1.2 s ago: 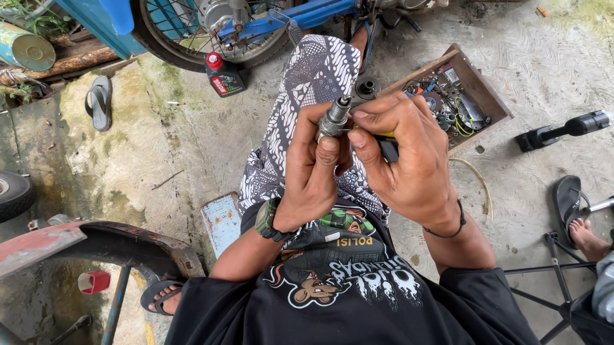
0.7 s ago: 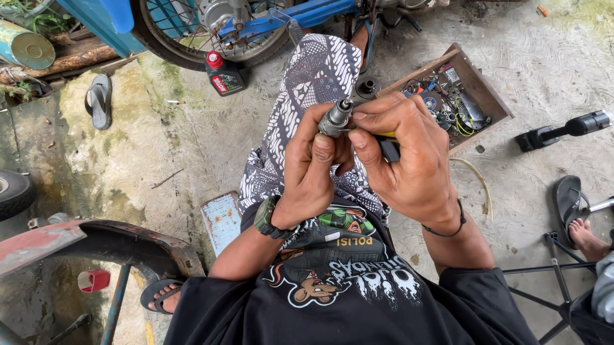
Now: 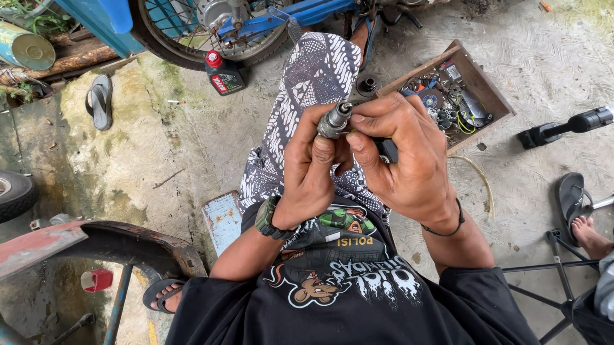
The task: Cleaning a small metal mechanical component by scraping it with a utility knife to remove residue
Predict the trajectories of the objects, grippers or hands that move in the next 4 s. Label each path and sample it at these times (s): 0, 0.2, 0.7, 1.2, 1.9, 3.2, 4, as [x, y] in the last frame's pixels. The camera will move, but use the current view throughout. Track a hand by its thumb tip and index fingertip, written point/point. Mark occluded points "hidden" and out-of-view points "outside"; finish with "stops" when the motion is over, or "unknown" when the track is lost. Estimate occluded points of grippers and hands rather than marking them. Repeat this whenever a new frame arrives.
metal spark plug: [334, 121] [331, 122] [330, 125] [323, 123] [303, 82] [307, 99] [311, 80]
yellow utility knife: [384, 145] [384, 145] [380, 141] [382, 144] [353, 123] [368, 135] [371, 115]
left hand: [324, 142]/[346, 116] [321, 143]/[343, 119] [328, 145]/[347, 124] [320, 138]/[331, 116] [318, 96]/[326, 87] [318, 103]/[331, 101] [319, 86]/[324, 79]
right hand: [354, 135]/[363, 127] [355, 135]/[364, 126] [362, 133]/[368, 124] [362, 128]/[368, 119] [346, 109]/[348, 95] [341, 132]/[351, 104] [331, 88]/[345, 89]

